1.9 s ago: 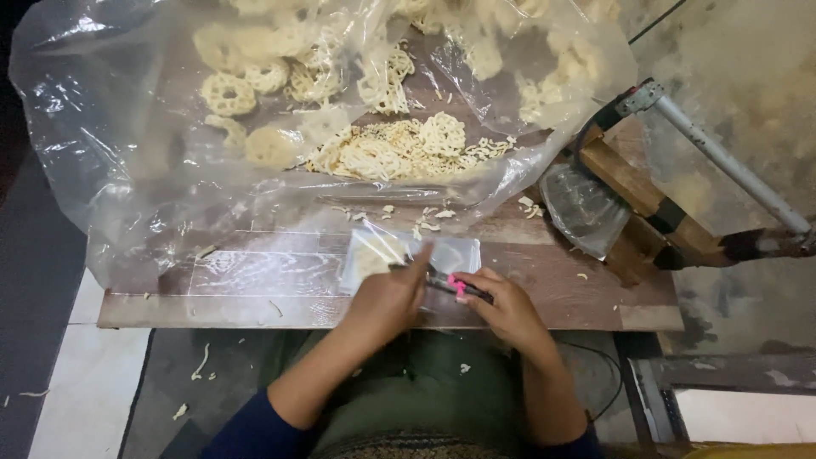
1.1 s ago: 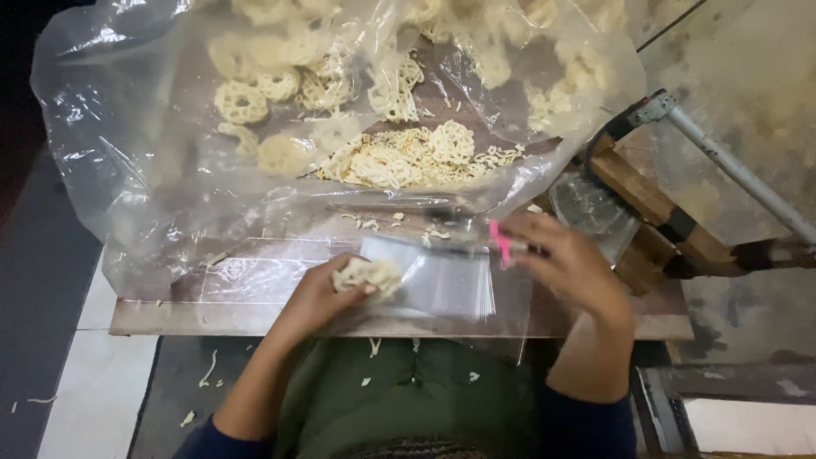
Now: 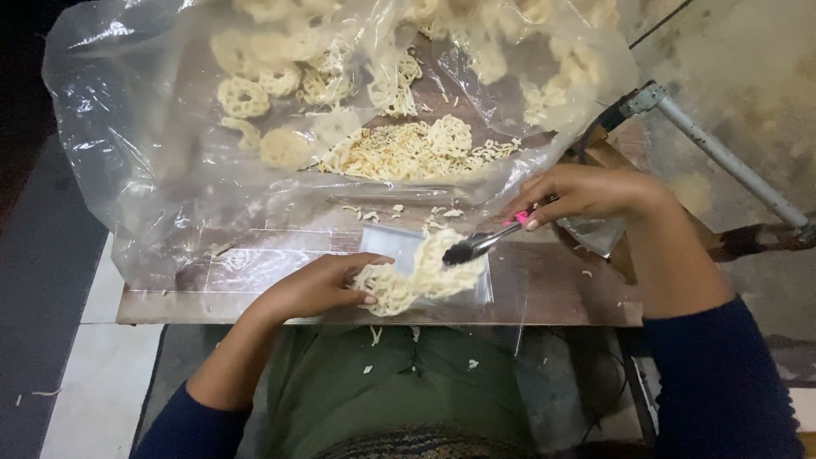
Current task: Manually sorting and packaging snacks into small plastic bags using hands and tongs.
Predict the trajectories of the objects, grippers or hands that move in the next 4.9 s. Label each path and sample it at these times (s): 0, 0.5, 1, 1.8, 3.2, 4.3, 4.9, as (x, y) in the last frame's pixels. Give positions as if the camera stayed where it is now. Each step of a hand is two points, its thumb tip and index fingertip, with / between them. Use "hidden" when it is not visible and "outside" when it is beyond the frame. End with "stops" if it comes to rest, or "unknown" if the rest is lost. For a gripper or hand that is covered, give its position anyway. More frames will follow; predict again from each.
metal tongs with pink band: (495, 235) (495, 242) (469, 261) (419, 157) (483, 254) (432, 204) (512, 263)
small clear plastic bag of crackers: (389, 288) (397, 294) (404, 313) (395, 333) (392, 329) (391, 290) (409, 305)
round white lattice cracker: (449, 263) (449, 271) (429, 290) (399, 317) hidden hidden hidden
round white lattice cracker: hidden hidden hidden (381, 151) (416, 278) (398, 242) (418, 254)
left hand: (365, 302)/(384, 261) (378, 307)/(391, 267) (414, 318)/(413, 284) (396, 324)/(402, 289) (404, 310)/(391, 282) (404, 261)/(391, 255) (401, 272)/(408, 265)
right hand: (523, 229)/(505, 224) (519, 240)/(506, 239) (495, 253)/(492, 254) (437, 170)/(436, 144) (511, 253)/(500, 251) (449, 221)/(447, 207) (514, 285)/(524, 255)

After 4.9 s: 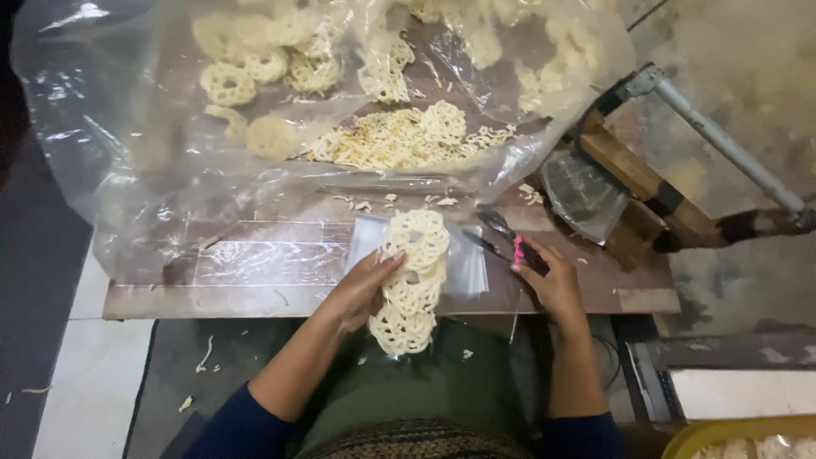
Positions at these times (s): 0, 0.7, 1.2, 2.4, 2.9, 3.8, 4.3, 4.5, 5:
metal tongs with pink band: (510, 247) (592, 257) stops
small clear plastic bag of crackers: (408, 291) (431, 342) (433, 348) (557, 255) (597, 240) (669, 194) (671, 197) (674, 211) (565, 248)
round white lattice cracker: (416, 240) (441, 309) hidden hidden hidden hidden hidden hidden hidden
left hand: (400, 257)/(406, 251) (434, 280)/(434, 281) (446, 293)/(449, 285) (535, 230)/(541, 224) (586, 201)/(601, 196) (696, 123)/(687, 124) (693, 128)/(686, 129) (692, 172)/(689, 166) (550, 201)/(544, 191)
right hand: (512, 269)/(522, 239) (454, 284)/(455, 283) (458, 283)/(455, 289) (609, 226)/(592, 215) (663, 231)/(663, 206) (785, 177)/(771, 181) (780, 184)/(767, 188) (747, 187)/(756, 193) (549, 275)/(590, 244)

